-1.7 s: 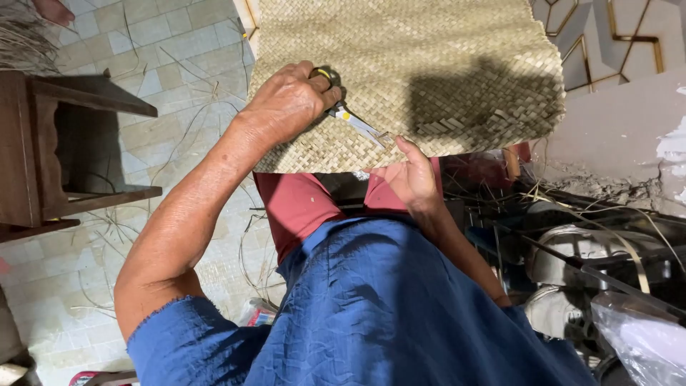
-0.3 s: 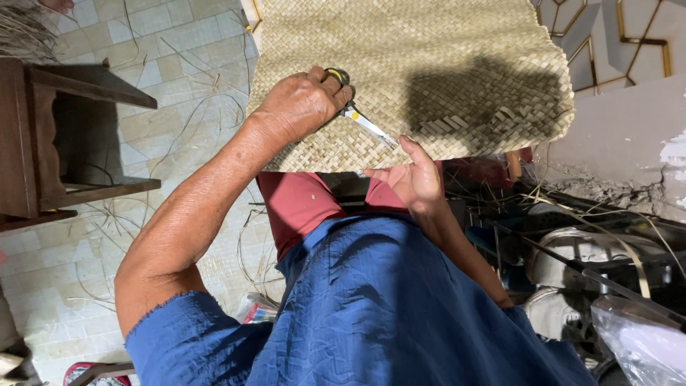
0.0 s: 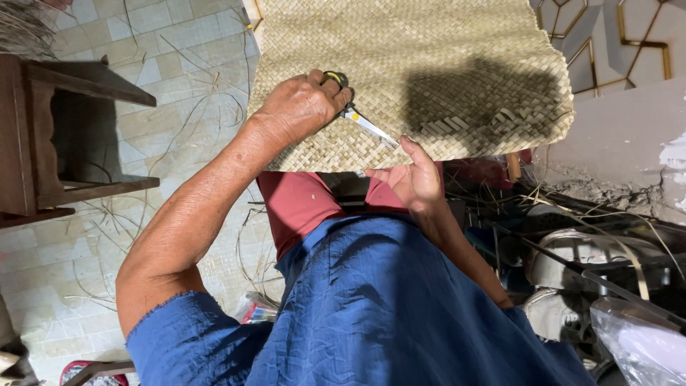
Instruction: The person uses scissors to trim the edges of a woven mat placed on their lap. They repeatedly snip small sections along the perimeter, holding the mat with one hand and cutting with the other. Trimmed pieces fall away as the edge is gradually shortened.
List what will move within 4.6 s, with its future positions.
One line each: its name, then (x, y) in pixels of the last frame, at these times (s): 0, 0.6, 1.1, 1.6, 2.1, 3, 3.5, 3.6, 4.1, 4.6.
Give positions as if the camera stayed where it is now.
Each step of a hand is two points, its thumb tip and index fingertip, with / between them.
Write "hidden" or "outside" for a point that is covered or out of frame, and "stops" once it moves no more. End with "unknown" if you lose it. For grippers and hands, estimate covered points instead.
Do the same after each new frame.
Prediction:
black and yellow scissors: (354, 115) (356, 116) (350, 106) (323, 116) (323, 113) (362, 112) (396, 110) (378, 101) (347, 102) (408, 110)
woven straw mat: (407, 77) (402, 77) (400, 76) (369, 78) (347, 79) (340, 76) (341, 76) (341, 76) (345, 72) (357, 64)
left hand: (325, 100)/(341, 91) (325, 102)/(346, 90) (324, 117)/(338, 98) (333, 142)/(326, 116) (335, 135)/(322, 111) (351, 129)/(357, 113) (399, 133)/(394, 113) (398, 126)/(390, 103) (360, 131)/(347, 102) (415, 132)/(410, 93)
right hand: (401, 140)/(378, 143) (408, 137)/(363, 168) (411, 139)/(386, 137) (370, 144)/(366, 147) (380, 145)/(374, 145) (409, 156)/(420, 152) (406, 148)/(420, 135) (404, 153)/(417, 138) (403, 159)/(402, 161) (448, 168)/(443, 162)

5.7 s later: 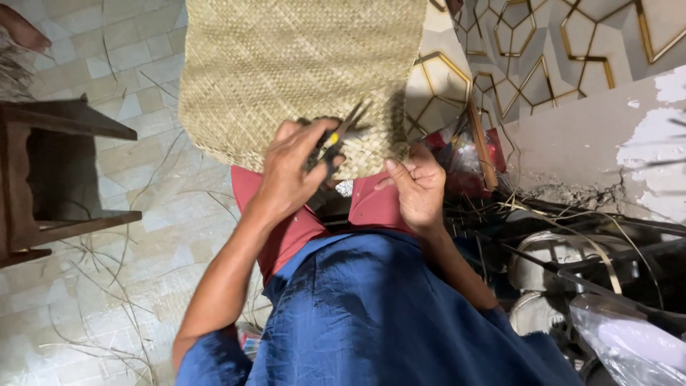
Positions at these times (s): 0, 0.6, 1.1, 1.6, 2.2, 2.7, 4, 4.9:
black and yellow scissors: (333, 138) (329, 154) (355, 191) (365, 196) (361, 193) (373, 185) (375, 199) (388, 187)
woven straw mat: (300, 84) (297, 96) (295, 104) stops
left hand: (341, 160)/(333, 125) (347, 175)/(332, 149) (362, 221)/(359, 199) (368, 223)/(369, 210) (352, 213)/(346, 211) (358, 204)/(355, 201) (373, 225)/(359, 225) (388, 211)/(373, 213)
right hand: (389, 161)/(391, 164) (418, 164)/(416, 159) (395, 172)/(399, 168) (398, 173)/(400, 171) (399, 183)/(398, 181) (398, 187)/(398, 187) (408, 173)/(408, 171) (408, 174)/(408, 173)

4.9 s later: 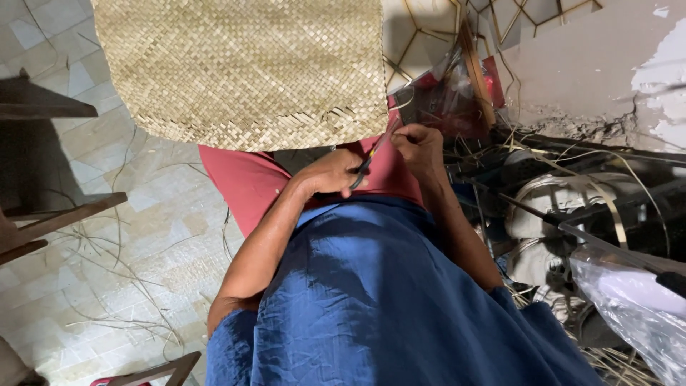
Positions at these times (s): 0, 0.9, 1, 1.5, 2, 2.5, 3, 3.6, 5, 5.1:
black and yellow scissors: (371, 155) (374, 149) (368, 154) (312, 173) (300, 168) (188, 160) (247, 120) (162, 136) (269, 114) (273, 111)
woven straw mat: (243, 69) (243, 69) (243, 69) (243, 80) (242, 85) (231, 87) (277, 67) (297, 68) (272, 67) (266, 69)
left hand: (373, 183)/(357, 186) (372, 178)/(366, 178) (364, 183)/(359, 183) (316, 205)/(314, 196) (297, 200)/(292, 197) (220, 175)/(197, 160) (240, 143)/(223, 117) (183, 157)/(160, 147) (299, 146)/(280, 110) (300, 145)/(282, 110)
right hand: (392, 138)/(392, 137) (395, 138)/(392, 139) (399, 140)/(396, 141) (356, 137)/(355, 141) (353, 147)/(353, 152) (293, 147)/(291, 154) (365, 105)/(361, 110) (365, 120)/(375, 126) (329, 130)/(341, 100) (326, 132)/(340, 102)

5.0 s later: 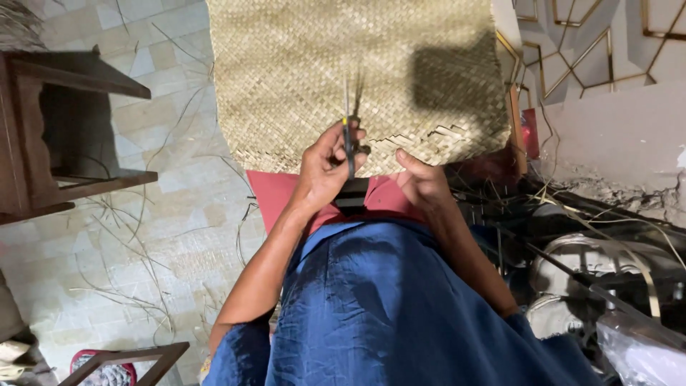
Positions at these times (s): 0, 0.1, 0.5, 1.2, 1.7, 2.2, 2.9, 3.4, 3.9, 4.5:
black and yellow scissors: (346, 123) (351, 122) (340, 133) (346, 174) (349, 175) (353, 171) (349, 159) (350, 158) (357, 168) (363, 172)
left hand: (368, 157)/(357, 121) (369, 156)/(358, 122) (364, 169)/(353, 134) (318, 204)/(316, 181) (316, 200)/(319, 178) (329, 198)/(332, 171) (296, 175)/(315, 165) (318, 192)/(323, 168) (337, 204)/(339, 190) (350, 203)/(346, 182)
right hand: (393, 148)/(407, 121) (391, 149)/(406, 122) (397, 150)/(409, 136) (399, 151)/(419, 137) (401, 153)/(421, 137) (402, 168)/(413, 134) (401, 176)/(387, 146) (393, 170)/(399, 144) (389, 169)/(407, 141) (385, 168)/(402, 143)

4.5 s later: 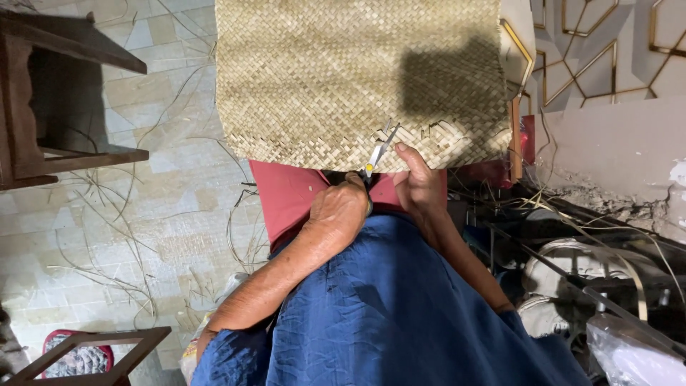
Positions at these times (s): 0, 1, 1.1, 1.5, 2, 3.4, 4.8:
black and yellow scissors: (369, 168) (370, 171) (370, 171) (371, 170) (356, 157) (366, 187) (368, 173)
left hand: (354, 198)/(351, 177) (353, 202)/(352, 181) (352, 201)/(352, 180) (354, 201)/(354, 181) (358, 197)/(352, 176) (353, 220)/(346, 219) (344, 199)/(348, 178)
right hand: (392, 167)/(410, 144) (398, 159)/(412, 144) (399, 161)/(413, 148) (400, 158)/(415, 143) (397, 176)/(412, 142) (406, 162)/(419, 144) (405, 168)/(420, 141)

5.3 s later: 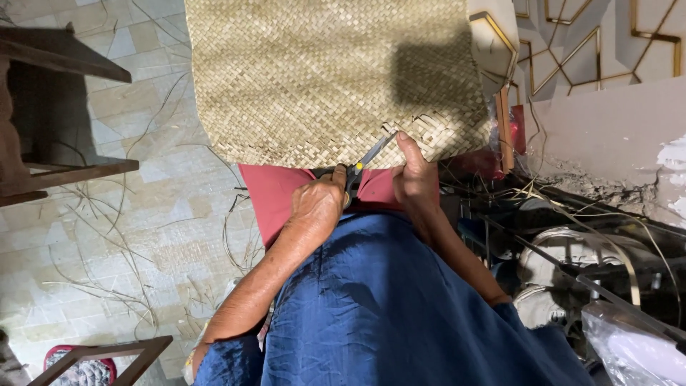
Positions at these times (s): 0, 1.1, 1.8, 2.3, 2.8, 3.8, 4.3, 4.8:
woven straw mat: (334, 79) (336, 77) (333, 80) (318, 79) (317, 81) (326, 77) stops
left hand: (341, 196)/(340, 172) (347, 198)/(341, 171) (349, 193)/(343, 169) (346, 179)/(345, 160) (345, 176)/(345, 172) (340, 188)/(340, 165) (343, 190)/(339, 164) (346, 195)/(341, 168)
right hand: (391, 166)/(399, 134) (395, 136)/(422, 120) (383, 158)/(389, 154) (375, 134)/(369, 131) (367, 134)/(367, 132) (385, 143)/(390, 137) (386, 147)/(393, 135) (387, 152)/(395, 140)

